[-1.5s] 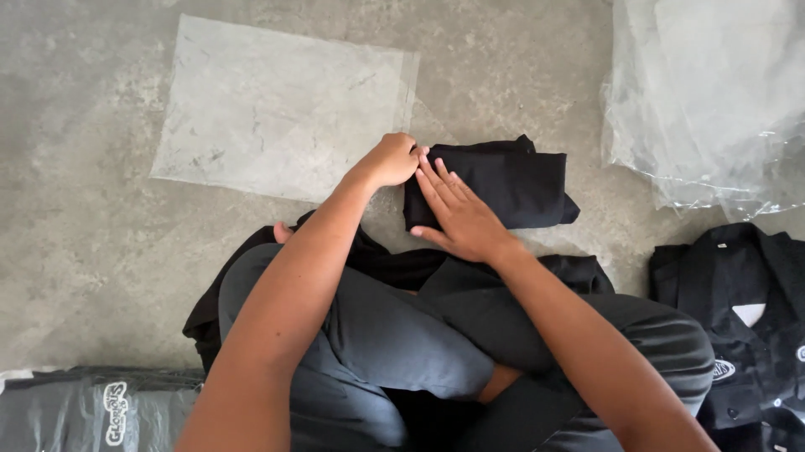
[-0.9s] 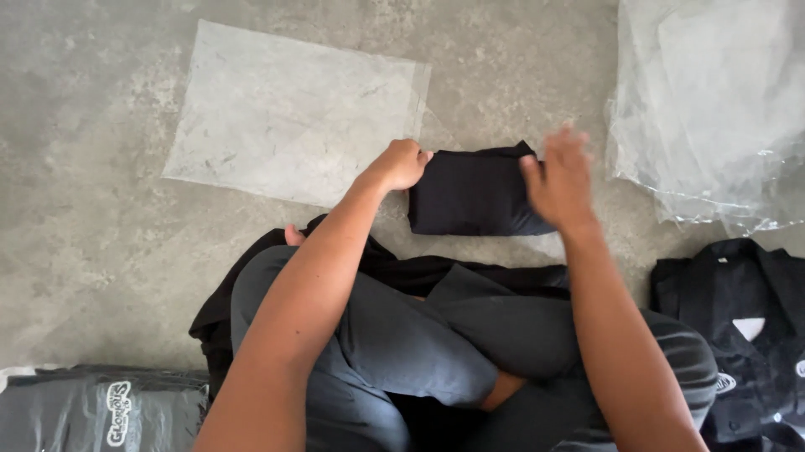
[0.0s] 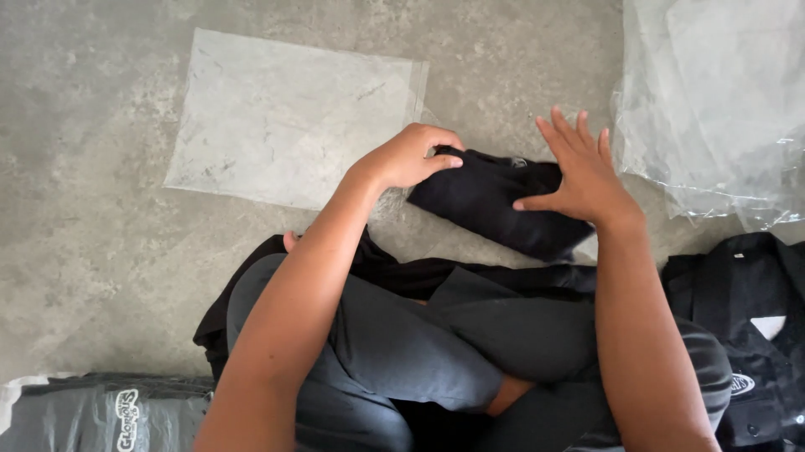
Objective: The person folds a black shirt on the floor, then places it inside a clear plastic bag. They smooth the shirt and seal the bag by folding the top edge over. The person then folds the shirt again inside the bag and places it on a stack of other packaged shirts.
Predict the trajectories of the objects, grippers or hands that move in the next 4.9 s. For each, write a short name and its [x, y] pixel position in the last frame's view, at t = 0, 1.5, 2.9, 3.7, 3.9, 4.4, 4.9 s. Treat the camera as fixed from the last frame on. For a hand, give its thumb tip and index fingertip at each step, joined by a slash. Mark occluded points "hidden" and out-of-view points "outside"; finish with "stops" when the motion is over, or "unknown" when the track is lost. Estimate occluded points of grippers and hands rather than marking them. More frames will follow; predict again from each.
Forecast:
folded black shirt: [499, 202] [525, 148] [512, 144] [500, 147] [492, 144] [472, 137] [457, 142]
clear plastic bag: [299, 123] [306, 121] [364, 119] [374, 129] [377, 122] [380, 118] [379, 125]
left hand: [458, 162]/[463, 154] [399, 157]/[403, 169] [458, 120]/[465, 121] [473, 145]/[480, 149] [482, 156]/[484, 158] [492, 171]/[493, 179] [503, 183]/[503, 190]
right hand: [515, 211]/[536, 121] [574, 161]/[568, 146] [549, 158]/[546, 145] [538, 156]/[530, 149] [531, 158]/[525, 147] [518, 157]/[514, 150] [506, 158]/[502, 144]

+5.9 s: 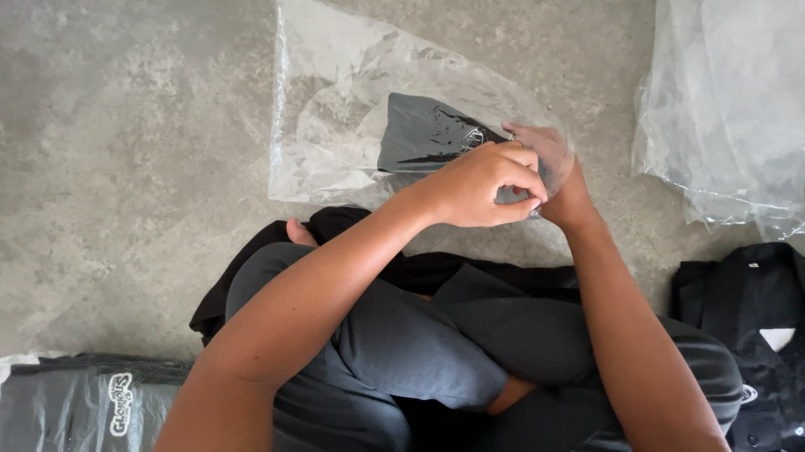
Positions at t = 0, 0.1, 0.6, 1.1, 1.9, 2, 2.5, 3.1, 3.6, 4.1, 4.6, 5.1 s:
folded black shirt: [458, 141] [456, 140] [453, 139] [461, 144] [471, 143] [470, 138] [467, 143] [458, 144] [457, 145] [453, 153] stops
clear plastic bag: [413, 123] [413, 124] [415, 125] [419, 124] [433, 136] [444, 136] [450, 143] [454, 148] [452, 150] stops
left hand: [535, 204]/[535, 209] [535, 203]/[541, 211] [544, 218]/[550, 223] [507, 141]/[506, 142] [309, 70]/[316, 90] [317, 74]/[323, 95] [331, 73]/[335, 94] [340, 75]/[343, 97] [341, 75]/[344, 97] [340, 75]/[342, 96] [334, 66]/[339, 85] [335, 67]/[337, 79]
right hand: [515, 161]/[509, 148] [516, 161]/[509, 151] [518, 163]/[508, 159] [525, 165]/[512, 168] [522, 159]/[520, 150] [535, 171]/[532, 144] [514, 160]/[511, 148] [504, 163]/[502, 150] [505, 163]/[510, 140] [500, 184]/[512, 115] [506, 173]/[511, 125] [525, 183]/[518, 139]

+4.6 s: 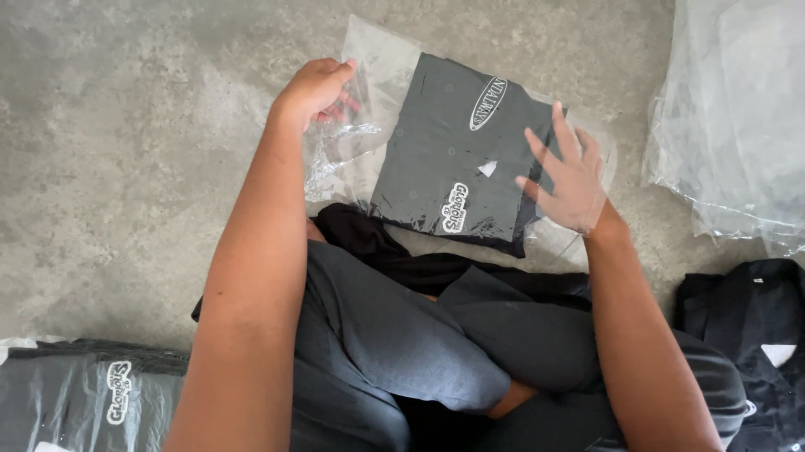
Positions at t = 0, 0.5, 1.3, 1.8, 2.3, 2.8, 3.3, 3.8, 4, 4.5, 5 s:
folded black shirt: [460, 154] [465, 155] [468, 146] [491, 122] [491, 136] [490, 140] [492, 134] [492, 127] stops
clear plastic bag: [458, 149] [460, 149] [451, 137] [485, 107] [486, 118] [486, 119] [489, 112] [489, 107] [487, 103] [486, 100] [491, 106]
left hand: [352, 61]/[355, 80] [353, 61]/[353, 74] [355, 68]/[331, 58] [474, 213]/[452, 168] [471, 233]/[460, 231] [489, 263]/[503, 221] [492, 242]/[508, 206] [493, 193]/[495, 183] [499, 192]/[500, 184] [501, 205]/[504, 181] [490, 198]/[495, 177]
right hand: [519, 176]/[526, 129] [538, 187]/[534, 142] [484, 203]/[499, 158] [472, 188]/[504, 155] [475, 252]/[489, 213] [507, 220]/[542, 208] [541, 193]/[537, 200] [540, 202]/[541, 189] [526, 206]/[532, 196] [523, 199]/[520, 188] [525, 194]/[520, 181]

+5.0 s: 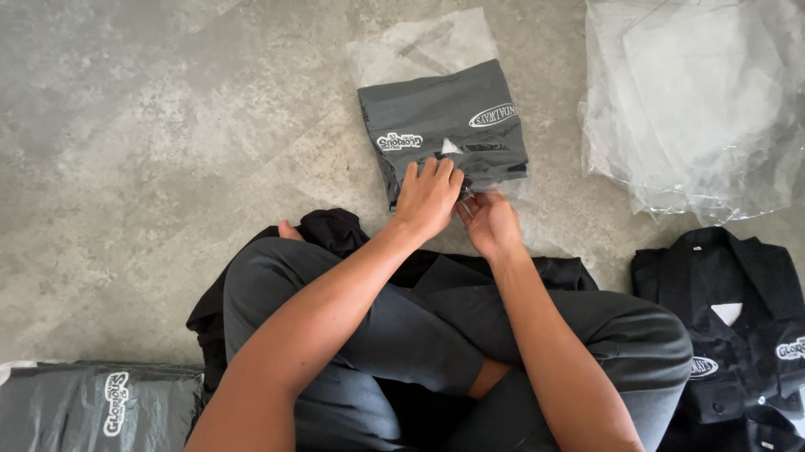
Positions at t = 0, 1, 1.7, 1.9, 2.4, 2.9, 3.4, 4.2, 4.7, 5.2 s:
folded black shirt: [443, 133] [467, 166] [482, 167] [485, 167] [490, 161] [479, 126] [481, 129] [466, 113] [472, 98] [478, 80]
clear plastic bag: [440, 118] [463, 155] [476, 155] [482, 155] [495, 164] [489, 164] [498, 175] [465, 145] [469, 132] [476, 113]
left hand: [450, 196]/[451, 176] [485, 201]/[483, 206] [520, 222]/[535, 186] [521, 229]/[542, 199] [535, 247]/[556, 215] [528, 243]/[555, 215] [513, 193]/[508, 169] [397, 119]/[385, 128] [399, 187]/[387, 197] [392, 176]/[392, 192]
right hand: [481, 190]/[475, 180] [488, 183]/[489, 175] [511, 204]/[513, 196] [519, 204]/[522, 196] [539, 206]/[541, 196] [537, 197]/[539, 186] [537, 129]/[541, 113] [428, 150]/[440, 123] [435, 130]/[446, 106] [440, 109]/[452, 85]

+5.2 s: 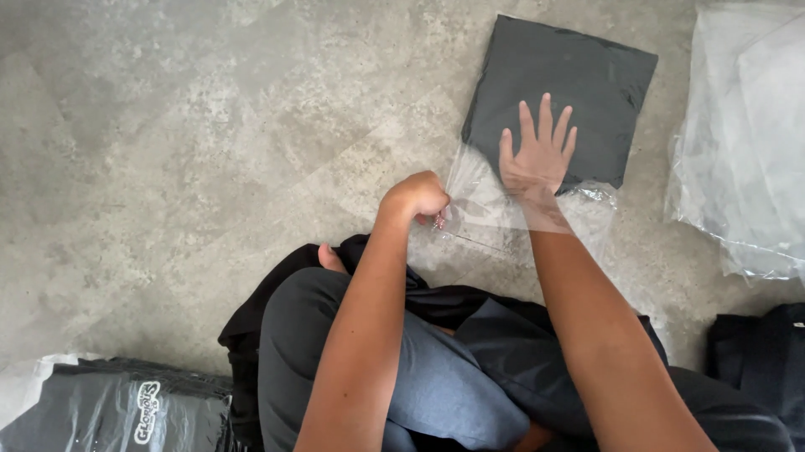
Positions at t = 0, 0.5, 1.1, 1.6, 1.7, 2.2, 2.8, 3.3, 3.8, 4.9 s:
folded black shirt: [558, 105] [562, 105] [559, 117] [566, 167] [566, 167] [566, 167] [554, 152] [551, 152] [550, 149] [547, 146]
clear plastic bag: [548, 141] [553, 139] [550, 150] [546, 170] [544, 175] [534, 187] [535, 180] stops
left hand: [444, 202]/[442, 218] [449, 202]/[439, 217] [448, 210]/[445, 224] [442, 218]/[442, 228] [439, 221]/[439, 231] [457, 196]/[451, 188] [472, 185]/[466, 184] [474, 188]/[468, 187] [470, 193]/[466, 185] [446, 189]/[448, 199]
right hand: [507, 132]/[524, 105] [509, 137]/[528, 109] [501, 184]/[528, 153] [517, 310]/[523, 277] [537, 303]/[534, 291] [643, 228]/[630, 238] [587, 215]/[588, 205] [578, 217]/[580, 209] [574, 227]/[579, 215] [623, 243]/[606, 233]

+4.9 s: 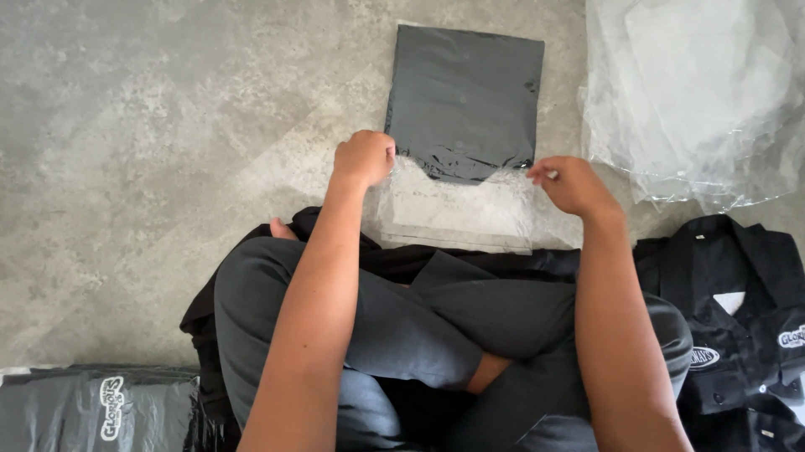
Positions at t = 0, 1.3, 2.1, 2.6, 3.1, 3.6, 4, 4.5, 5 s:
clear plastic bag: [462, 137] [463, 128] [467, 109] [469, 108] [469, 108] [468, 107] [469, 107] [468, 107] [465, 115]
left hand: [386, 158]/[389, 167] [391, 191]/[400, 175] [395, 158]/[394, 156] [401, 153]/[400, 145] [404, 147]/[406, 143] [403, 135]/[401, 147] [404, 149]/[404, 142] [400, 141]/[403, 142] [399, 148]/[395, 151]
right hand: [545, 183]/[530, 177] [530, 213]/[522, 189] [539, 179]/[534, 181] [532, 165]/[539, 162] [536, 157]/[540, 155] [543, 153]/[542, 155] stops

